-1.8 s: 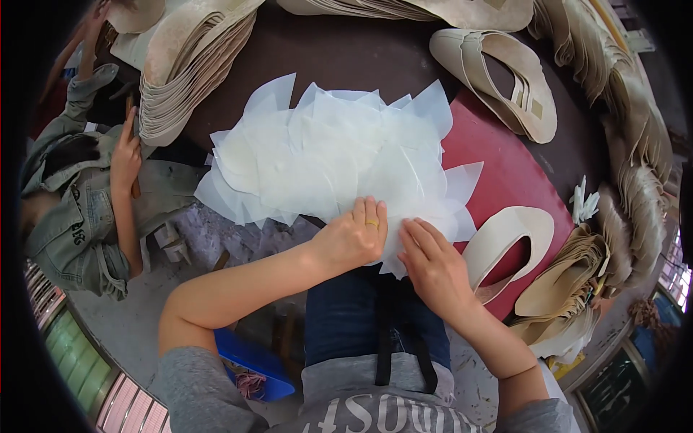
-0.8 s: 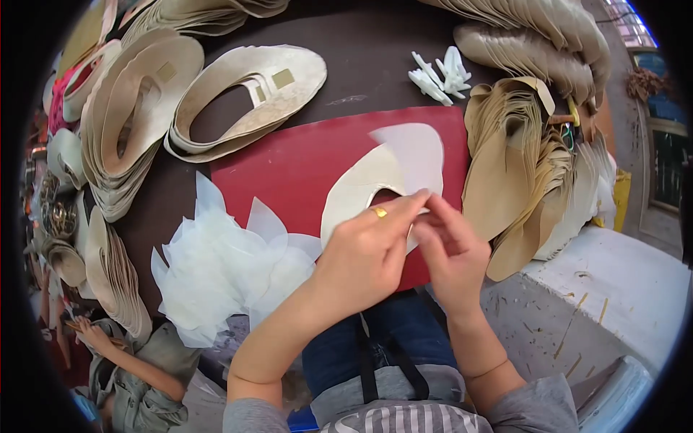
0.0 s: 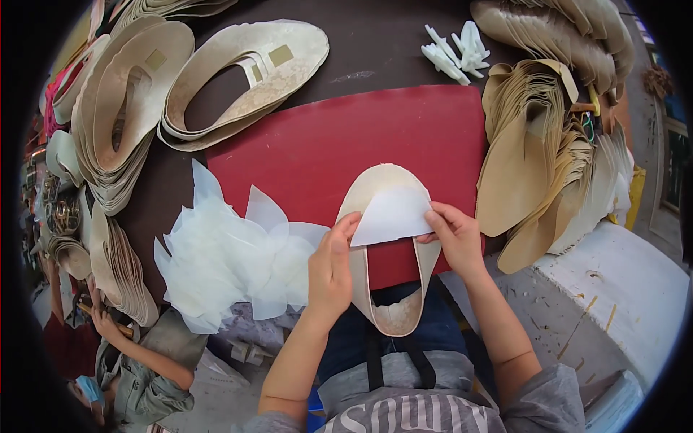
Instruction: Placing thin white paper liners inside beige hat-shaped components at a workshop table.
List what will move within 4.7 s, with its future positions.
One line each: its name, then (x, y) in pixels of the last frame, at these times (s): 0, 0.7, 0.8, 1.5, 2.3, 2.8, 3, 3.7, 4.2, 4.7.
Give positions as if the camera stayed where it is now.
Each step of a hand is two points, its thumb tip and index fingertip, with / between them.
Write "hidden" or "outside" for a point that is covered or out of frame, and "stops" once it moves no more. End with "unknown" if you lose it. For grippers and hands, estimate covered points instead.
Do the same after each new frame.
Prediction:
beige shoe upper: (390, 247) (387, 248) (387, 250) (402, 229) (129, 88) (146, 100) stops
beige shoe upper: (244, 78) (244, 78) (244, 78) (244, 78) (225, 97) (438, 59) (320, 228) (291, 204) (353, 161) (361, 222)
thin white paper liner: (394, 215) (381, 204) (381, 205) (423, 171) hidden hidden hidden hidden hidden hidden
thin white paper liner: hidden hidden hidden hidden hidden hidden hidden (204, 215) (476, 92) (377, 194)
left hand: (368, 242)/(363, 226) (345, 227)/(343, 233) (346, 229)/(344, 235) (361, 262)/(362, 245) (144, 138)/(123, 126) (222, 252)/(205, 237) (255, 283)/(244, 271) (285, 245)/(269, 229) (351, 224)/(363, 213) (340, 213)/(343, 199)
right hand: (433, 208)/(427, 210) (415, 207)/(418, 210) (415, 209)/(418, 211) (467, 193)/(459, 196) (271, 92)/(273, 89) (531, 37)/(522, 17) (327, 178)/(306, 166) (205, 206)/(213, 203) (482, 114)/(474, 107) (396, 178)/(390, 152)

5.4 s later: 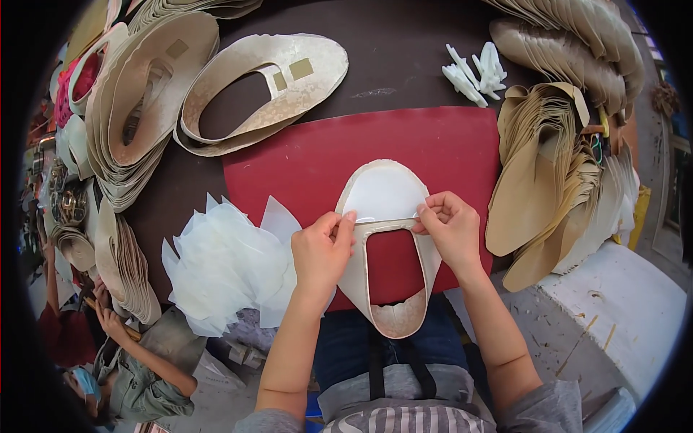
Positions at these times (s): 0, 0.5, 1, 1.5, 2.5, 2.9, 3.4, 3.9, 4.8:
beige shoe upper: (388, 245) (386, 248) (386, 255) (445, 234) (130, 124) (112, 195) stops
beige shoe upper: (263, 92) (263, 92) (263, 92) (263, 92) (373, 194) (301, 260) (301, 260) (301, 260) (377, 257)
thin white paper liner: (384, 194) (383, 195) (387, 194) (466, 162) hidden hidden hidden hidden hidden
thin white paper liner: hidden hidden hidden hidden hidden hidden hidden (235, 245) (488, 200)
left hand: (350, 217)/(349, 233) (350, 219)/(345, 235) (344, 217)/(331, 220) (369, 279)/(378, 228) (160, 141)/(148, 128) (268, 302)/(248, 283) (261, 294)/(247, 268) (219, 252)/(215, 228) (372, 339)/(365, 325)
right hand: (423, 210)/(422, 211) (421, 212)/(422, 214) (433, 211)/(438, 207) (517, 180)/(524, 158) (415, 95)/(392, 83) (275, 277)/(270, 260) (274, 284)/(269, 282) (257, 272)/(252, 265) (522, 194)/(520, 177)

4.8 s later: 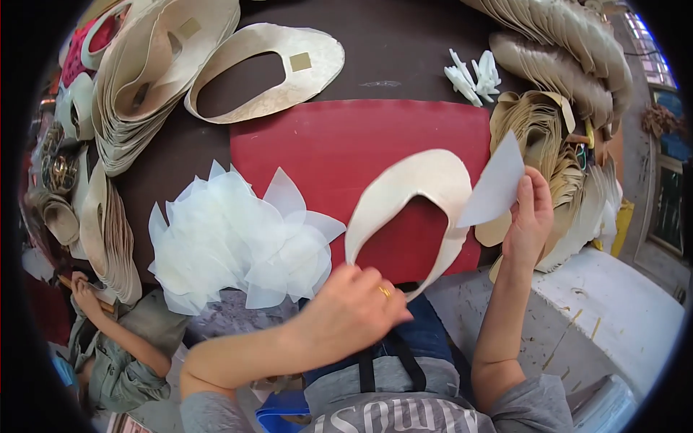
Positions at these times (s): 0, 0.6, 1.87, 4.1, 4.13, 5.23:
beige shoe upper: (409, 219) (378, 234) (382, 241) (183, 21) (182, 23) (186, 70)
thin white paper liner: (495, 184) (415, 239) (377, 197) hidden hidden hidden
left hand: (397, 300)/(392, 285) (376, 274)/(372, 247) (349, 221)/(350, 237) (171, 94)/(168, 85) (172, 94)/(169, 84) (168, 126)/(164, 101)
right hand: (523, 180)/(521, 167) (449, 227)/(442, 217) (412, 208)/(412, 210) outside outside (237, 133)/(222, 108)

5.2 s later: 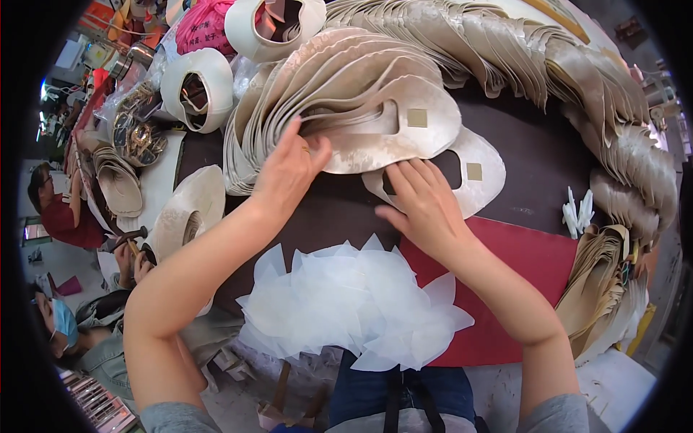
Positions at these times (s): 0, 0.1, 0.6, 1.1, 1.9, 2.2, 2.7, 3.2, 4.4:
beige shoe upper: (449, 173) (441, 170) (533, 342) (519, 342) (519, 342) (519, 342) (519, 342) (490, 344) (527, 350)
thin white paper liner: hidden hidden hidden hidden (386, 292) (581, 280) (508, 357) (479, 309) (550, 289)
left hand: (305, 159)/(313, 132) (303, 156)/(312, 128) (510, 358)/(516, 322) (394, 325)/(386, 295) (380, 319)/(368, 270) (375, 321)/(378, 281) (474, 343)/(481, 322) (450, 323)/(445, 328) (460, 331)/(471, 318)
right hand: (391, 204)/(386, 174) (419, 214)/(418, 190) (544, 302)/(535, 297) (415, 294)/(418, 279) (400, 308)/(397, 305) (588, 288)/(590, 276) (528, 335)/(525, 326) (498, 323)/(495, 321) (553, 285)/(553, 256)

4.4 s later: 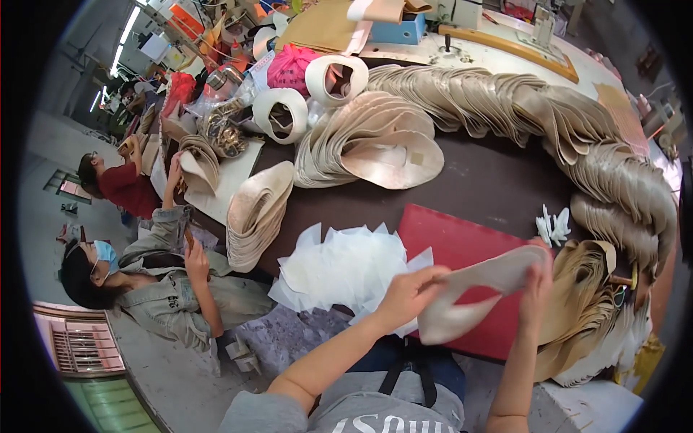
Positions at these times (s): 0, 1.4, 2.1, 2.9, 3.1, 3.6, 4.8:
large stack of beige shoe uppers: (366, 141) (346, 130) (335, 143) stops
cream shoe upper: (337, 78) (337, 78) (327, 43) (339, 104) (374, 98) (498, 176) (515, 188)
small nested bunch of cream shoe uppers: (280, 115) (280, 115) (271, 114) (266, 121) (266, 121) (367, 132) hidden
left hand: (439, 285)/(447, 274) (326, 190)/(322, 145) (298, 157)/(292, 142) (360, 157)/(365, 143) (301, 141)/(294, 137) (323, 160)/(329, 129) (365, 178)/(345, 154)
right hand: (518, 264)/(524, 247) (342, 160)/(358, 159) (337, 69)/(346, 62) (371, 136)/(392, 118) (394, 125)/(396, 117) (525, 205)/(522, 173) (473, 184)/(481, 188)

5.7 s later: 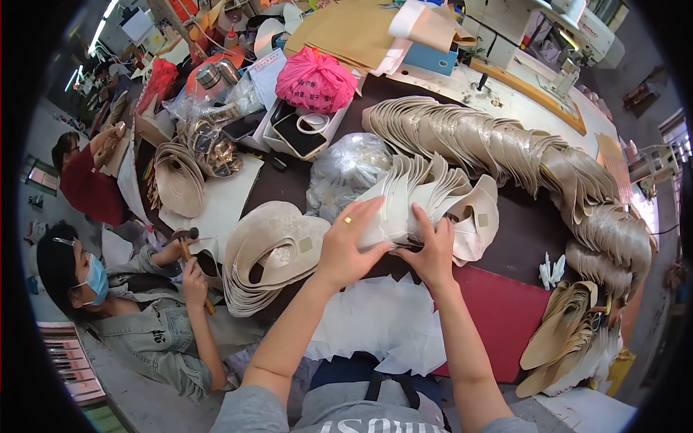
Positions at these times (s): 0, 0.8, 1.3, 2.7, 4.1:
large stack of beige shoe uppers: (422, 208) (427, 190) (423, 188) (509, 197) (404, 184)
clear plastic bag of parts: (349, 173) (349, 173) (350, 174) (225, 103) (225, 103)
left hand: (380, 247)/(378, 197) (374, 203)/(365, 178) (370, 196)/(358, 181) (339, 126)/(300, 97) (253, 309)/(238, 310)
right hand: (400, 250)/(420, 205) (443, 218)/(466, 184) (446, 205)/(468, 174) (525, 220)/(556, 193) (306, 239)/(310, 203)

